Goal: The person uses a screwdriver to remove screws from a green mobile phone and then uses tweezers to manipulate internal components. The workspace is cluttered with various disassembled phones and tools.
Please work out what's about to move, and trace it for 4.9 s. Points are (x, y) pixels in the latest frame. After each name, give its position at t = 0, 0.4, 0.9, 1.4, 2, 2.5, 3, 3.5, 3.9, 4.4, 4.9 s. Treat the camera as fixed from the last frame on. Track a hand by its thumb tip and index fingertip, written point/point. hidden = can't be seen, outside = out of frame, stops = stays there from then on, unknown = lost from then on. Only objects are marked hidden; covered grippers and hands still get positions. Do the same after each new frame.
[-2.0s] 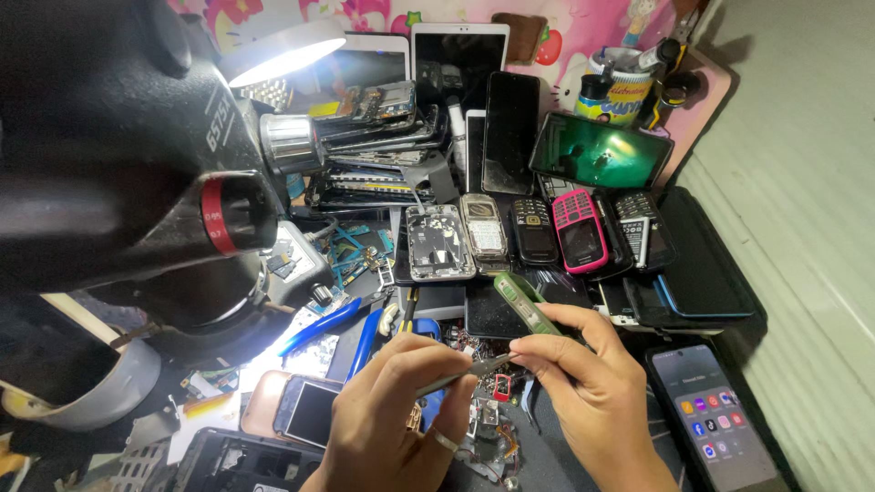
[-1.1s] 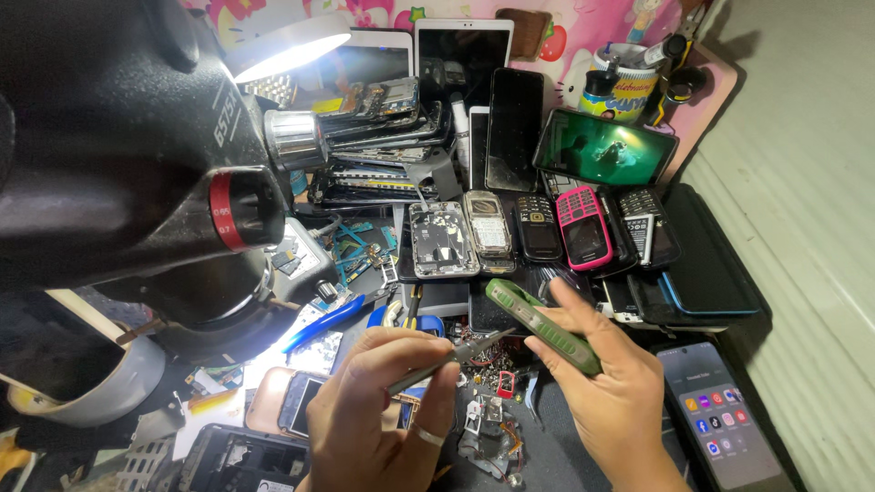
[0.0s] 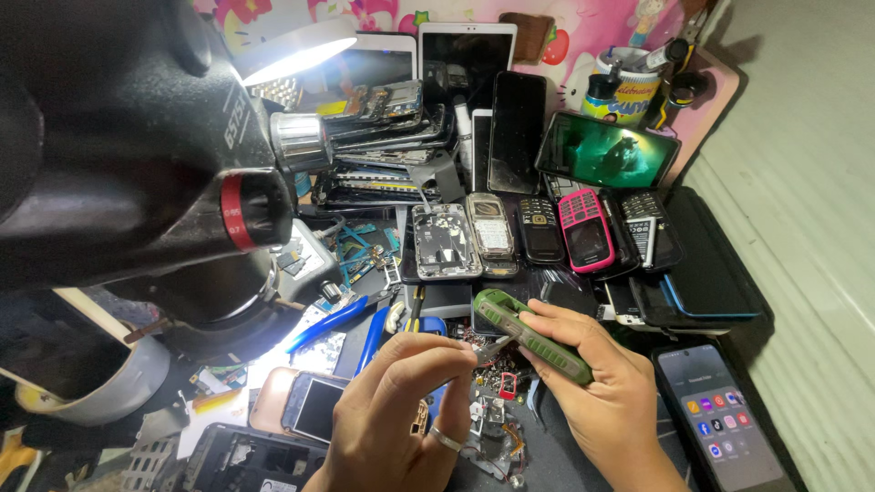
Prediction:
slim silver screwdriver: (473, 359) (475, 359) (474, 359) (465, 365) (457, 358) (455, 360) (457, 358) (457, 360) (441, 358) (443, 358) (436, 355)
left hand: (471, 378)/(459, 353) (471, 377)/(459, 353) (471, 378)/(463, 357) (471, 384)/(450, 368) (462, 372)/(446, 346) (469, 374)/(450, 336) (460, 372)/(452, 340) (462, 371)/(461, 338) (457, 355)/(440, 336) (454, 359)/(437, 340) (446, 356)/(429, 338)

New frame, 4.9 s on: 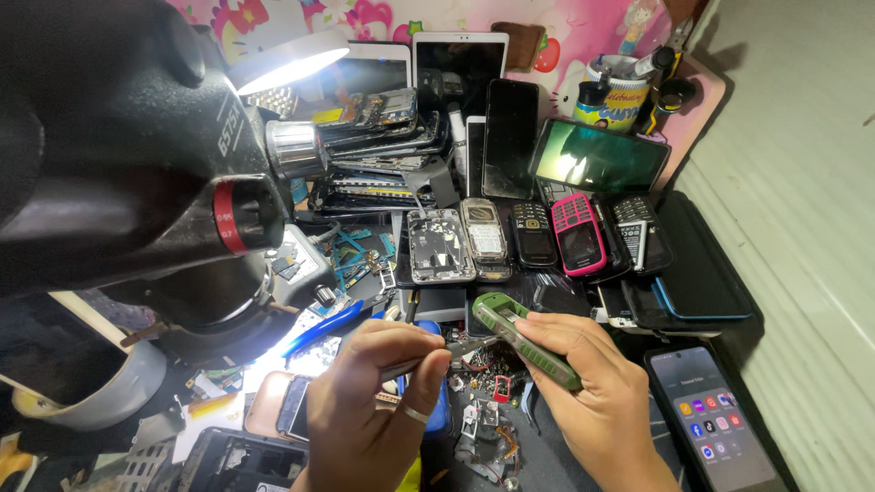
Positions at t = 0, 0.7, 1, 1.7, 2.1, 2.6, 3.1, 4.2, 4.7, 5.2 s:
green mobile phone: (526, 340) (527, 341) (528, 340) (527, 340) (526, 341) (526, 342) (528, 343) (532, 337) (544, 320) (531, 307)
slim silver screwdriver: (432, 358) (433, 360) (436, 360) (441, 362) (440, 363) (447, 362) (482, 357) (438, 354) (416, 360) (457, 367)
left hand: (441, 359)/(424, 342) (444, 364)/(430, 344) (443, 362)/(429, 345) (450, 364)/(434, 347) (450, 363)/(434, 347) (454, 367)/(437, 350) (460, 385)/(457, 366) (447, 358)/(429, 343) (444, 356)/(426, 343) (463, 375)/(447, 358)
right hand: (528, 358)/(528, 322) (528, 361)/(528, 323) (530, 356)/(530, 322) (527, 357)/(528, 321) (527, 357)/(527, 323) (527, 357)/(527, 323) (528, 356)/(530, 323) (529, 352)/(534, 318) (539, 344)/(544, 314) (521, 358)/(526, 338)

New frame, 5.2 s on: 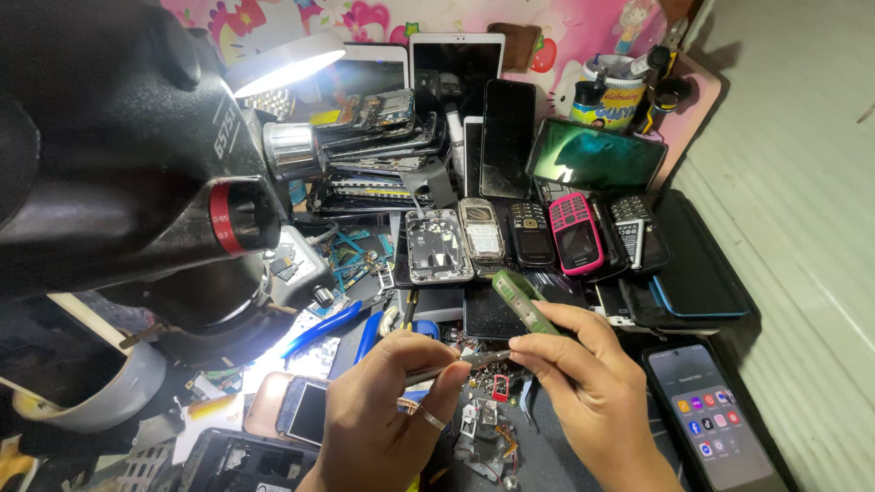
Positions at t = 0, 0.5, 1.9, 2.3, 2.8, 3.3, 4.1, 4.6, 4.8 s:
green mobile phone: (528, 306) (530, 302) (526, 341) (528, 346) (529, 352) (533, 348) (529, 353) (516, 354) (530, 347)
slim silver screwdriver: (454, 366) (425, 355) (420, 337) (430, 335) (406, 342) (406, 344) (411, 338) hidden hidden
left hand: (460, 374)/(444, 358) (436, 359)/(414, 344) (421, 354)/(413, 334) (424, 358)/(414, 348) (413, 342)/(397, 335) (426, 344)/(409, 327) (418, 354)/(398, 316) (421, 342)/(420, 332) (421, 366)/(447, 342)
right hand: (518, 357)/(523, 337) (528, 346)/(524, 324) (524, 361)/(525, 325) (525, 362)/(526, 331) (524, 374)/(527, 345) (528, 365)/(534, 340) (524, 370)/(527, 343) (516, 380)/(514, 350) (527, 360)/(533, 331)

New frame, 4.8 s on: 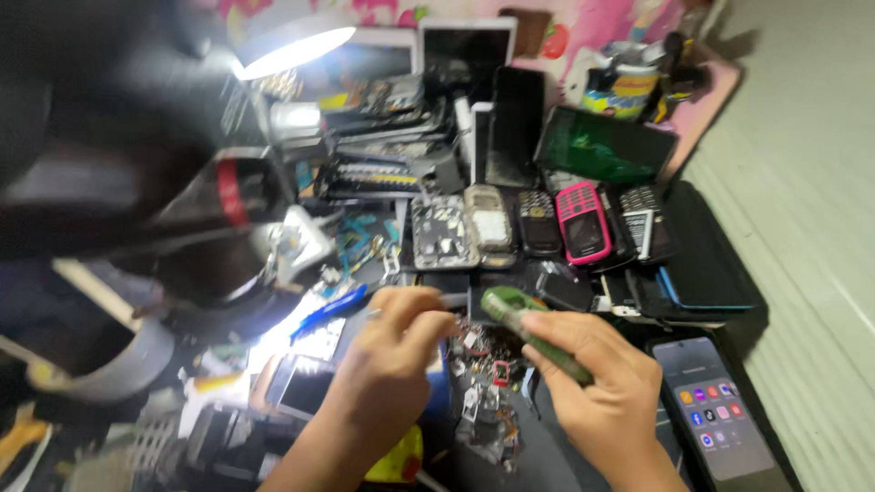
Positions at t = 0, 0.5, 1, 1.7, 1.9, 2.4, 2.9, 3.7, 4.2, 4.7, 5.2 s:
green mobile phone: (533, 333) (577, 315) (570, 318) (558, 334) (553, 323) (545, 322) (523, 336) (533, 330) (565, 315) (586, 304) (553, 322)
slim silver screwdriver: hidden hidden (511, 489) (478, 371) (509, 349) (554, 345) (545, 368) (544, 355) (533, 364) hidden hidden
left hand: (425, 350)/(451, 327) outside/(486, 470) (480, 488)/(480, 461) (428, 385)/(421, 366) (438, 369)/(429, 351) (466, 390)/(458, 348) (459, 374)/(466, 357) (472, 381)/(452, 344) (426, 401)/(450, 371) outside (512, 458)/(494, 449)
right hand: (530, 347)/(537, 318) (571, 329)/(585, 318) (562, 328)/(570, 308) (664, 321)/(576, 335) (623, 319)/(579, 320) (609, 343)/(573, 335) (575, 374)/(546, 358) (602, 350)/(564, 340) (626, 344)/(601, 318) (582, 330)/(598, 285) (550, 348)/(556, 310)

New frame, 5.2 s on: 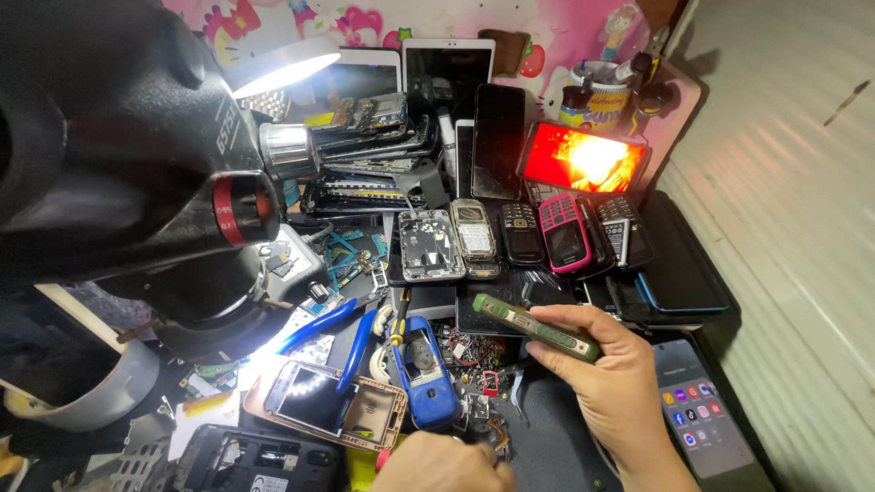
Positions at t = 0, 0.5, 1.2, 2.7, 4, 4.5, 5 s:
green mobile phone: (536, 328) (490, 327) (499, 324) (514, 338) (501, 340) (506, 334) (520, 325)
gray screwdriver with red cap: (384, 459) (459, 365) (448, 355) (436, 351) (428, 387) (403, 382) (366, 373)
left hand: (500, 464)/(482, 457) (447, 407)/(463, 359) (454, 361)/(438, 318) (430, 366)/(398, 348) (489, 395)/(355, 348) (462, 380)/(328, 310) (424, 365)/(284, 312)
right hand: (533, 354)/(539, 317) (488, 400)/(484, 361) (499, 371)/(506, 351) (513, 361)/(515, 327) (496, 389)/(501, 364) (505, 382)/(505, 361) (522, 355)/(517, 328)

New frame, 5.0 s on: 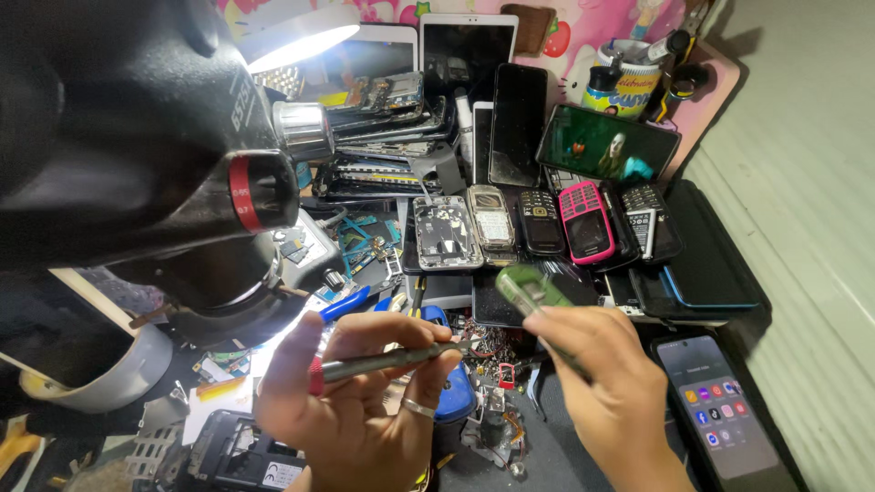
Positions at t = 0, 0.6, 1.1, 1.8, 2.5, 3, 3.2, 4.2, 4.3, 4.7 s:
green mobile phone: (541, 314) (522, 328) (521, 328) (527, 322) (535, 319) stops
gray screwdriver with red cap: (383, 362) (484, 380) (506, 400) (534, 393) (530, 382) (537, 380) (539, 378) (537, 372) (535, 372) (521, 370)
left hand: (444, 356)/(300, 299) (494, 391)/(444, 397) (517, 410)/(478, 411) (528, 419)/(526, 436) (521, 413)/(513, 374) (527, 414)/(520, 385) (518, 413)/(521, 383) (504, 411)/(509, 382) (506, 396)/(514, 372) (490, 384)/(491, 371)
right hand: (543, 346)/(539, 318) (528, 356)/(523, 318) (527, 353)/(521, 319) (551, 355)/(531, 309) (553, 355)/(543, 310) (554, 349)/(545, 307) (553, 348)/(549, 305) (550, 350)/(545, 305) (546, 348)/(546, 304) (543, 343)/(546, 304)

